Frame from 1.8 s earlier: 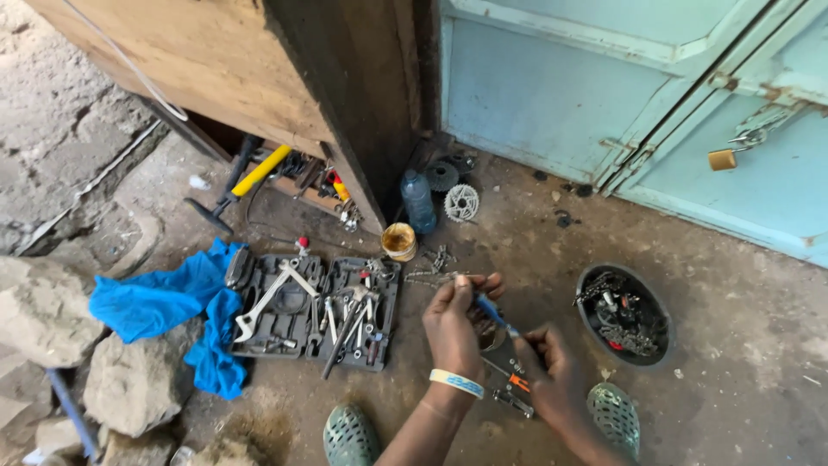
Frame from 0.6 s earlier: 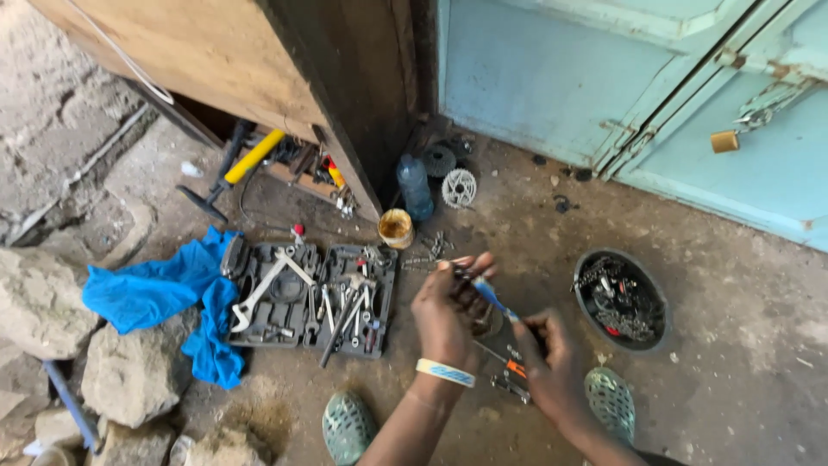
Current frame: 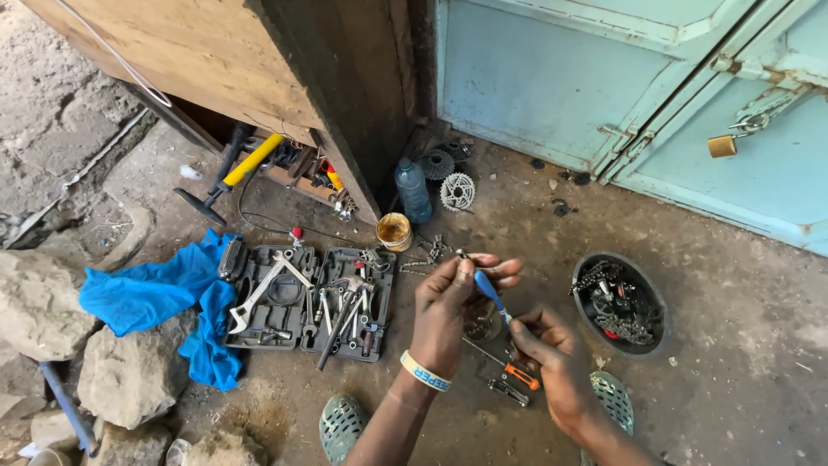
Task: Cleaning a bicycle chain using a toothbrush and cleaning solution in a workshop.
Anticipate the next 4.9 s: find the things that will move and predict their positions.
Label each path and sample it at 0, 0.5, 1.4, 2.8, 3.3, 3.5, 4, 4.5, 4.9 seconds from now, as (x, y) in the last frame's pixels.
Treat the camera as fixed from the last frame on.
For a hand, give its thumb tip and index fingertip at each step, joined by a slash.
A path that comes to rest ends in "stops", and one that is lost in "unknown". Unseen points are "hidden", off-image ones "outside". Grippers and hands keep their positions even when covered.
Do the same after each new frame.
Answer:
blue toothbrush: (503, 313) (511, 307) (504, 326) (520, 289) (505, 317) (502, 313) (509, 315) (515, 318) (515, 293)
bicycle chain: (471, 269) (474, 264) (460, 272) (462, 258) (434, 266) (426, 268) (438, 269) (441, 269) (469, 265)
left hand: (469, 261)/(495, 265) (472, 254)/(496, 251) (437, 246)/(459, 235) (437, 243)/(442, 231) (413, 247)/(422, 235) (404, 252)/(413, 239) (426, 260)/(435, 253) (427, 258)/(436, 249) (455, 255)/(468, 245)
right hand: (512, 326)/(518, 335) (518, 321)/(526, 326) (511, 340)/(519, 347) (507, 301)/(503, 302) (513, 324)/(518, 327) (508, 321)/(512, 326) (503, 329)/(503, 328) (528, 323)/(528, 323) (527, 308)/(522, 308)

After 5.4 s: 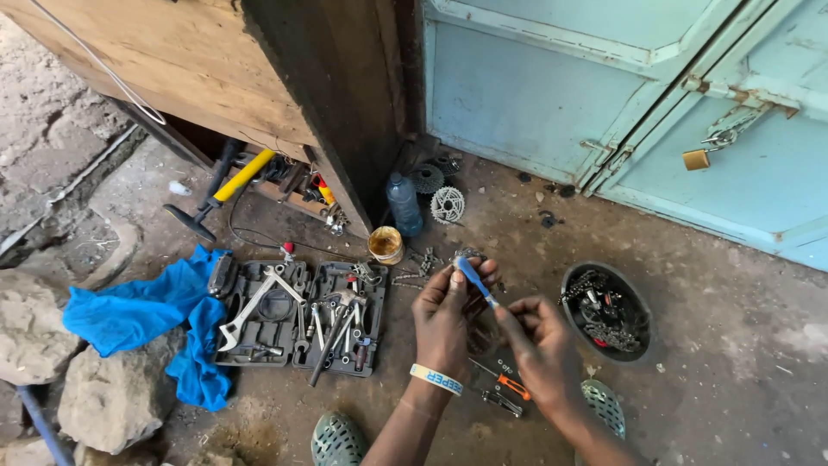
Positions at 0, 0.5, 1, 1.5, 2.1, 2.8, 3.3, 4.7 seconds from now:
blue toothbrush: (492, 302) (507, 312) (498, 303) (509, 315) (509, 320) (521, 330) (521, 318) (515, 310)
bicycle chain: (474, 290) (473, 290) (478, 297) (462, 273) (469, 274) (476, 277) (471, 276) (477, 284)
left hand: (461, 272)/(478, 262) (465, 276)/(479, 266) (467, 275)/(482, 268) (444, 259)/(456, 251) (456, 262)/(470, 255) (460, 258)/(475, 253) (455, 261)/(467, 256) (456, 274)/(461, 260)
right hand: (499, 314)/(507, 313) (516, 322)/(532, 338) (509, 312)/(525, 330) (520, 328)/(536, 342) (517, 331)/(532, 344) (531, 343)/(545, 355) (531, 335)/(544, 348) (496, 329)/(498, 297)

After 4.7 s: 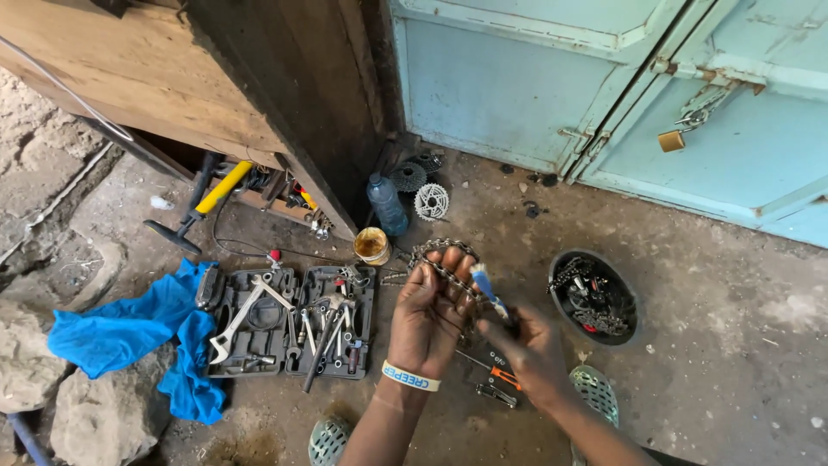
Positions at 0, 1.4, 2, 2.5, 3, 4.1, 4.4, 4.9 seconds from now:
blue toothbrush: (495, 303) (478, 293) (485, 300) (495, 302) (490, 303) (489, 304) (487, 304) (491, 331)
bicycle chain: (455, 280) (454, 288) (462, 298) (457, 286) (461, 276) (449, 277) (451, 274) (402, 264)
left hand: (434, 272)/(438, 257) (440, 268)/(461, 260) (446, 275)/(467, 267) (441, 269)/(458, 267) (443, 264)/(463, 262) (435, 266)/(453, 263) (439, 266)/(460, 268) (395, 261)/(419, 260)
right hand: (478, 324)/(479, 292) (487, 302)/(498, 313) (495, 309)/(508, 324) (503, 312)/(519, 326) (501, 311)/(514, 322) (498, 314)/(509, 326) (496, 313)/(503, 323) (493, 334)/(508, 341)

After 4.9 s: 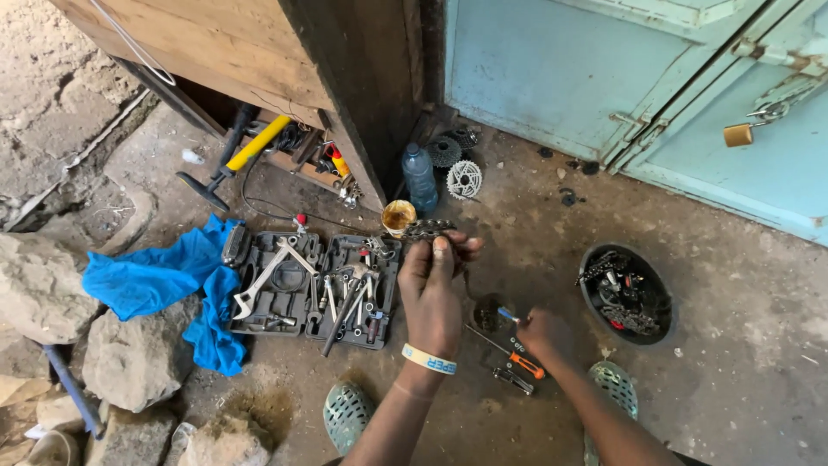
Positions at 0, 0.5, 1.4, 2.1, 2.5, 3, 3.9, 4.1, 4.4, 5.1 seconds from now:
blue toothbrush: (514, 318) (525, 305) (550, 273) (538, 299) (541, 291) (572, 299) (570, 327) (535, 326) (559, 320) (584, 322)
bicycle chain: (446, 238) (460, 239) (467, 245) (505, 275) (509, 275) (505, 262) (501, 261) (494, 281) (491, 284) (495, 250)
left hand: (440, 235)/(464, 236) (463, 247)/(481, 250) (468, 249)/(491, 261) (482, 257)/(521, 260) (492, 262)/(533, 264) (475, 253)/(516, 258) (472, 237)/(488, 242) (485, 260)/(480, 262) (442, 214)/(462, 229) (375, 192)/(401, 191)
right hand: (516, 321)/(530, 330) (503, 313)/(507, 316) (562, 287)/(553, 279) (552, 308)/(551, 320) (556, 301)/(566, 309) (591, 312)/(605, 327) (537, 317)/(549, 310) (514, 331)/(524, 329) (536, 322)/(547, 336) (563, 302)/(577, 322)

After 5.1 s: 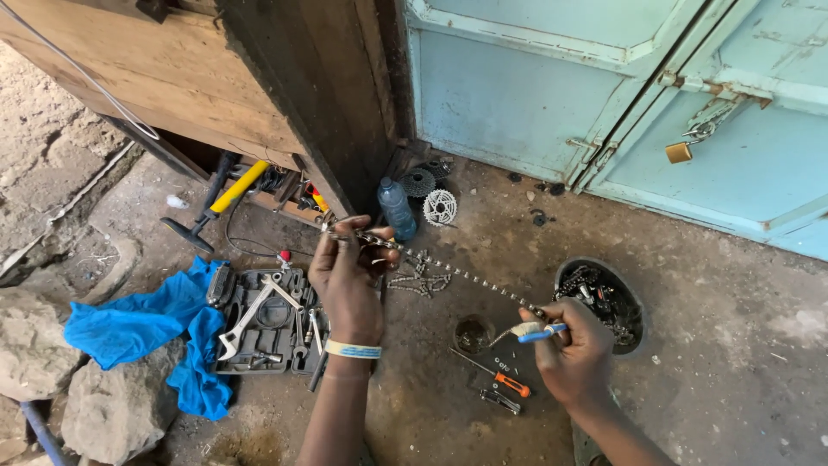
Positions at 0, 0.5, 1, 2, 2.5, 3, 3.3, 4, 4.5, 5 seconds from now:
blue toothbrush: (543, 333) (526, 325) (556, 324) (491, 282) (491, 277) (505, 304) (504, 308) (528, 304) (510, 321) (497, 333)
bicycle chain: (455, 272) (474, 285) (505, 290) (467, 269) (483, 276) (458, 264) (459, 269) (442, 277) (430, 273) (436, 273)
left hand: (342, 226)/(366, 224) (441, 262)/(433, 239) (496, 291)/(505, 296) (441, 237)/(454, 237) (457, 247)/(476, 244) (436, 243)/(452, 241) (435, 246)/(450, 245) (411, 252)/(425, 253) (404, 255)/(418, 253) (411, 254)/(425, 254)
right hand: (523, 315)/(537, 334) (512, 302)/(517, 301) (511, 300)/(509, 287) (496, 295)/(499, 311) (501, 287)/(513, 298) (516, 316)/(532, 338) (514, 321)/(528, 342) (535, 317)/(536, 332) (491, 360)/(497, 358) (492, 341)/(499, 350)

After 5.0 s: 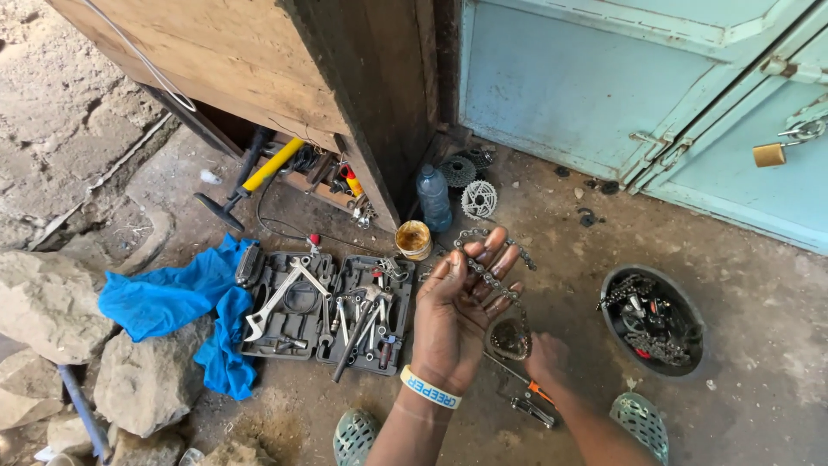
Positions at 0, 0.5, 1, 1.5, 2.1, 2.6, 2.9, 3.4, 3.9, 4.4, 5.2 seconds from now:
blue toothbrush: (533, 337) (519, 344) (555, 335) (540, 312) (550, 311) (546, 336) (545, 323) (555, 320) (575, 334) (600, 277) (552, 159)
bicycle chain: (490, 278) (490, 284) (500, 288) (523, 293) (537, 301) (521, 287) (526, 289) (533, 287) (485, 278) (531, 311) (542, 266)
left hand: (463, 254)/(479, 255) (467, 255)/(488, 254) (482, 255)/(505, 259) (504, 273)/(526, 265) (527, 285)/(552, 280) (514, 270)/(529, 264) (510, 269)/(533, 269) (511, 267)/(533, 270) (449, 250)/(466, 247) (509, 269)/(531, 266) (566, 309)/(566, 310)
right hand: (524, 343)/(531, 354) (521, 359)/(524, 340) (568, 339)/(568, 336) (554, 331)/(555, 335) (563, 328)/(567, 339) (559, 357)/(565, 373) (558, 338)/(572, 350) (569, 337)/(586, 354) (589, 348)/(599, 357) (562, 292)/(556, 294) (532, 200)/(556, 226)

